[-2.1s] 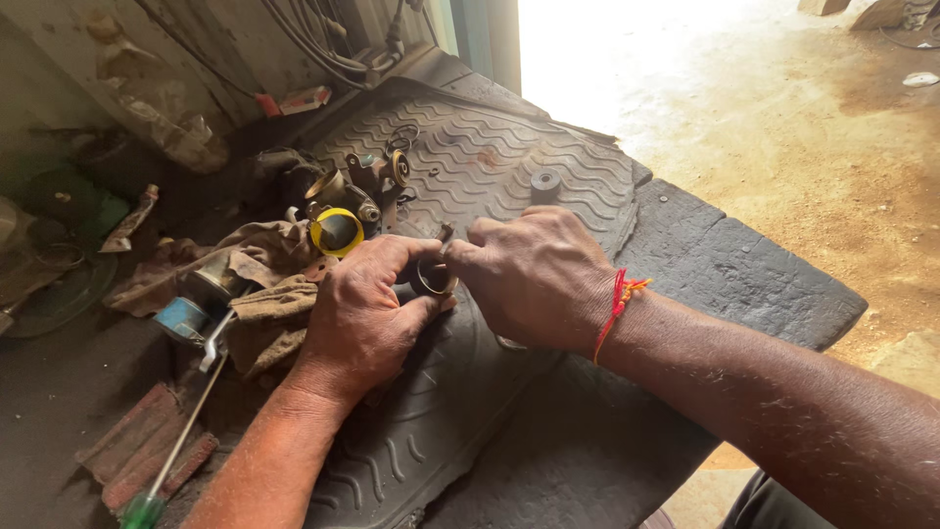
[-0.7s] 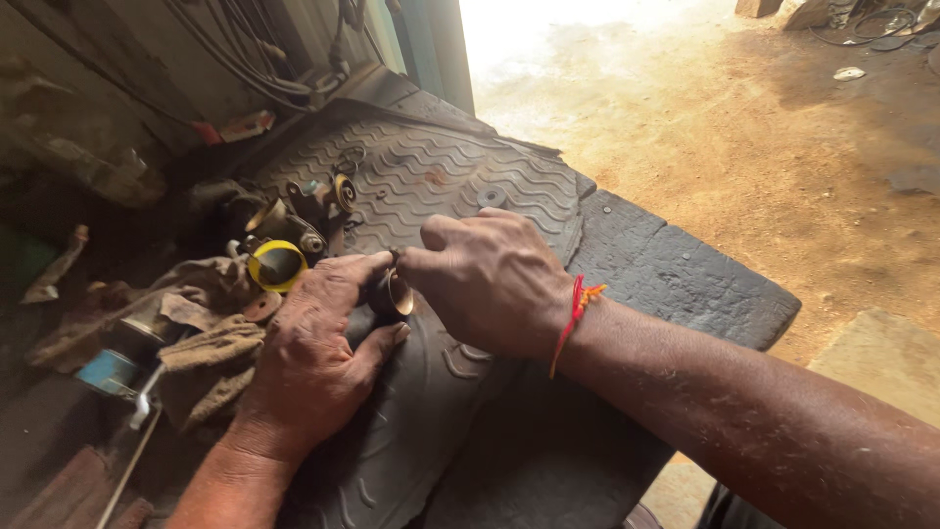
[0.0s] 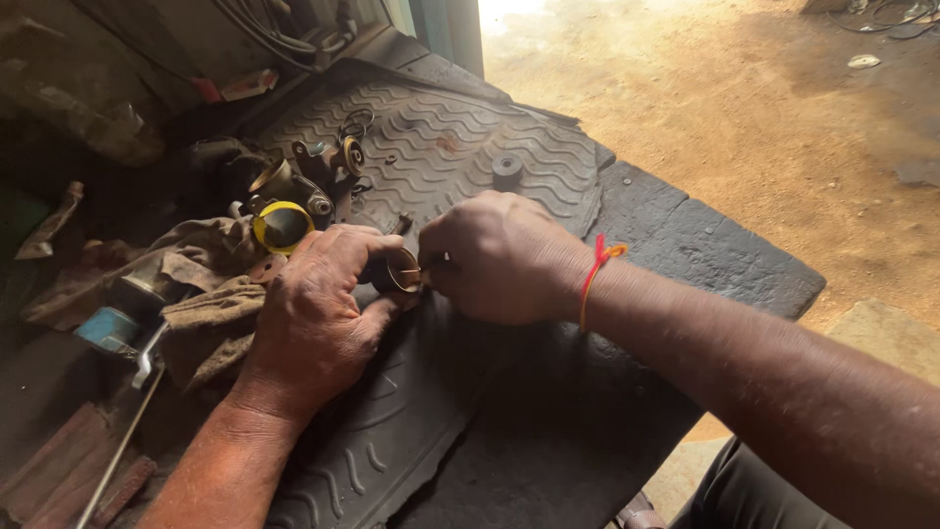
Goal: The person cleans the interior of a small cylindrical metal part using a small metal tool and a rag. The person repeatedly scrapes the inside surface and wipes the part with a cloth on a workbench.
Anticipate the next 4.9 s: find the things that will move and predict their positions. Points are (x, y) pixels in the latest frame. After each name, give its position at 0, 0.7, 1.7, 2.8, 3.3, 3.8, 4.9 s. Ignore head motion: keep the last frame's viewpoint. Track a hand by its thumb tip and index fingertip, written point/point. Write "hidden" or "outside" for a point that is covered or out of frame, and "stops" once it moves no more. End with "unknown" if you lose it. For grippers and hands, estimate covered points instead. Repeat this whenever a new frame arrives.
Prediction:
small cylindrical metal cup: (395, 275) (397, 280) (387, 285) (377, 292) (381, 295) (384, 289) (382, 287)
small dark metal scraping tool: (421, 269) (410, 267) (444, 253) (424, 261) (405, 248) (409, 249) (392, 248)
left hand: (408, 294)/(398, 256) (404, 307)/(405, 264) (403, 314)/(390, 258) (405, 322)/(385, 276) (414, 327)/(384, 284) (414, 319)/(381, 278) (427, 308)/(378, 274)
right hand: (433, 271)/(434, 271) (438, 282)/(434, 268) (430, 270)/(427, 246) (401, 295)/(402, 281) (374, 274)/(387, 259) (383, 271)/(406, 258) (378, 284)/(389, 266)

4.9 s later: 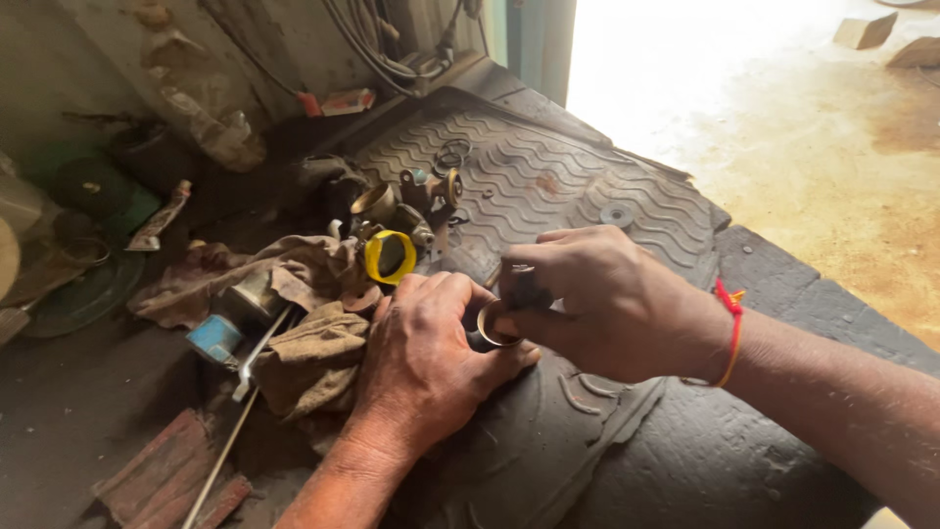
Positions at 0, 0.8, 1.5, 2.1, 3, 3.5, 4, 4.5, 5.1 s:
small dark metal scraping tool: (521, 291) (519, 295) (513, 291) (546, 256) (552, 269) (537, 278) (541, 263) (534, 267) (542, 262)
left hand: (539, 354)/(488, 310) (543, 350)/(486, 318) (525, 352)/(484, 313) (517, 338)/(494, 304) (522, 352)/(507, 306) (524, 347)/(508, 306) (527, 357)/(509, 312) (526, 353)/(512, 313) (526, 355)/(504, 311)
right hand: (502, 327)/(515, 309) (492, 321)/(513, 307) (489, 328)/(496, 313) (538, 246)/(548, 254) (518, 311)/(540, 295) (508, 308)/(524, 291) (502, 303)/(527, 290) (503, 299)/(534, 291) (507, 289)/(532, 292)

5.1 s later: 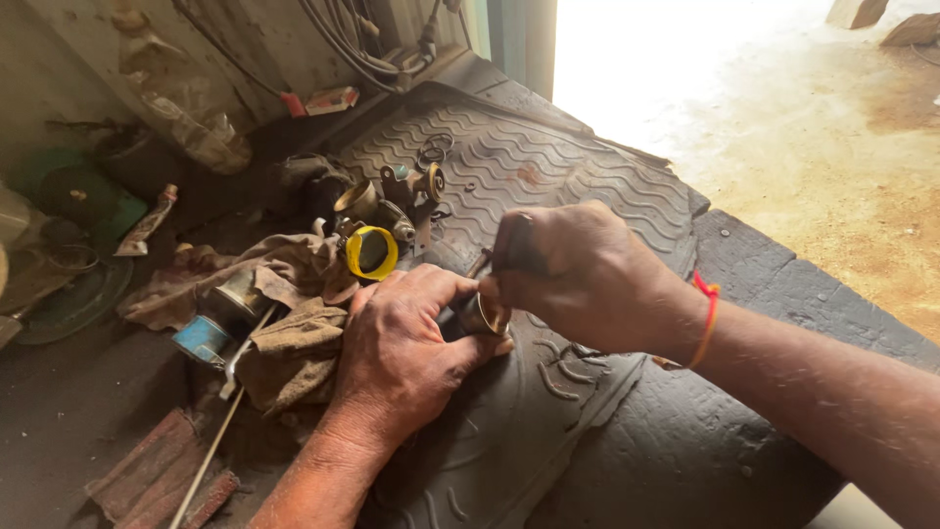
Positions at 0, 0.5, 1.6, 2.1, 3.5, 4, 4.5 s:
small dark metal scraping tool: (514, 253) (514, 258) (511, 291) (524, 272) (530, 263) (513, 269) (520, 263)
right hand: (481, 281)/(505, 282) (486, 290)/(505, 280) (493, 330)/(499, 314) (501, 310)/(499, 300) (500, 293)/(505, 286) (485, 301)/(502, 298) (487, 293)/(506, 280)

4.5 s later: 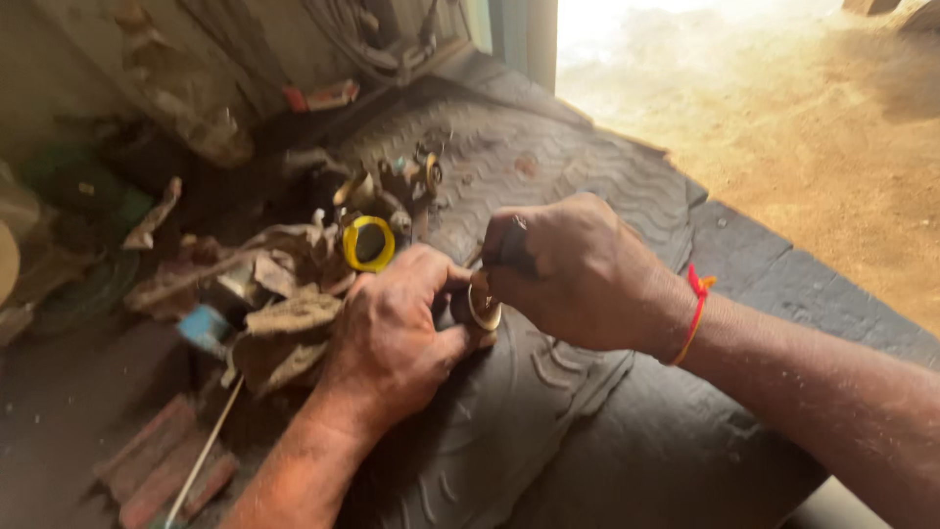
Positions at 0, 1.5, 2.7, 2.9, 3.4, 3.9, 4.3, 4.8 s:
small cylindrical metal cup: (476, 307) (450, 307) (454, 310) (451, 308) (466, 307) stops
small dark metal scraping tool: (508, 250) (494, 283) (497, 267) (490, 280) (514, 249) stops
left hand: (488, 324)/(468, 287) (469, 340)/(476, 264) (478, 335)/(459, 284) (472, 324)/(458, 286) (478, 331)/(462, 296) (478, 331)/(460, 298) (478, 331)/(460, 299) (486, 330)/(457, 295)
right hand: (475, 279)/(495, 267) (477, 316)/(480, 297) (472, 301)/(477, 291) (469, 315)/(477, 302) (478, 280)/(494, 268) (474, 281)/(498, 276) (481, 274)/(495, 266) (476, 279)/(489, 268)

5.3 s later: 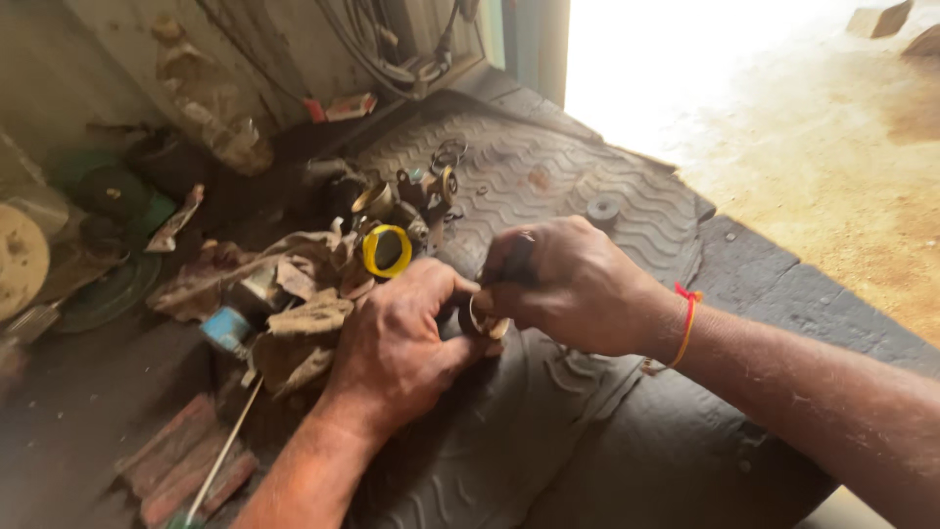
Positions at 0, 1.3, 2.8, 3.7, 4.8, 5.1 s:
small cylindrical metal cup: (479, 316) (484, 311) (490, 294) (448, 339) stops
small dark metal scraping tool: (514, 262) (522, 241) (627, 167) (527, 298) (506, 318) (503, 303)
left hand: (495, 336)/(475, 303) (495, 342)/(490, 301) (499, 324)/(490, 263) (459, 367)/(450, 322) stops
right hand: (485, 299)/(497, 298) (528, 230)/(528, 237) (596, 159)/(614, 166) (497, 334)/(500, 312) (475, 344)/(464, 330) (471, 341)/(474, 327)

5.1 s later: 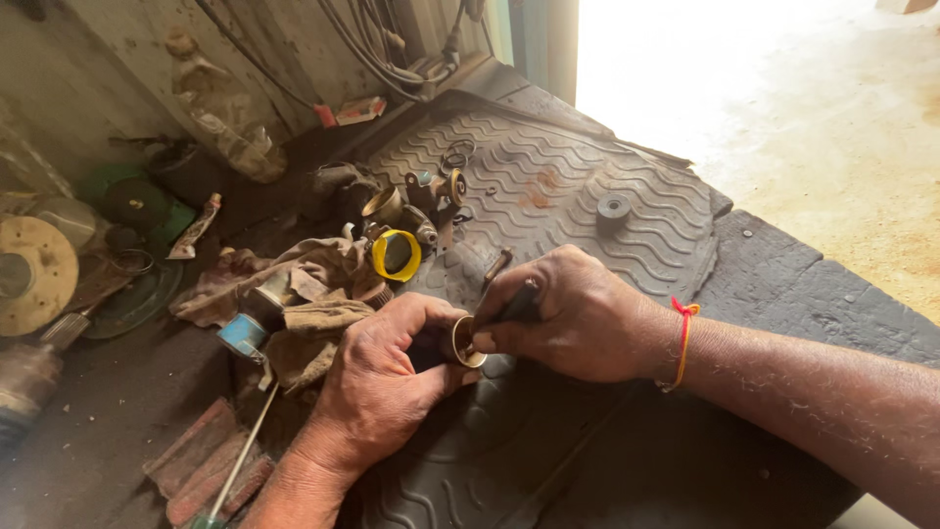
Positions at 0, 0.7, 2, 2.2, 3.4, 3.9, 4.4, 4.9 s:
small cylindrical metal cup: (461, 341) (462, 342) (461, 343) (473, 332) (468, 359) (464, 354) (453, 348) (446, 347)
small dark metal scraping tool: (514, 307) (516, 306) (504, 314) (509, 288) (542, 258) (540, 275) (541, 292) (542, 301)
left hand: (473, 369)/(464, 325) (473, 371)/(467, 322) (490, 370)/(480, 318) (487, 367)/(473, 315) (475, 386)/(473, 330) (472, 375)/(462, 318) (467, 365)/(445, 319) (458, 362)/(448, 318)
right hand: (482, 346)/(484, 331) (480, 340)/(474, 324) (478, 353)/(473, 337) (489, 324)/(484, 314) (519, 278)/(517, 262) (521, 304)/(510, 285) (519, 313)/(508, 296) (517, 321)/(508, 300)

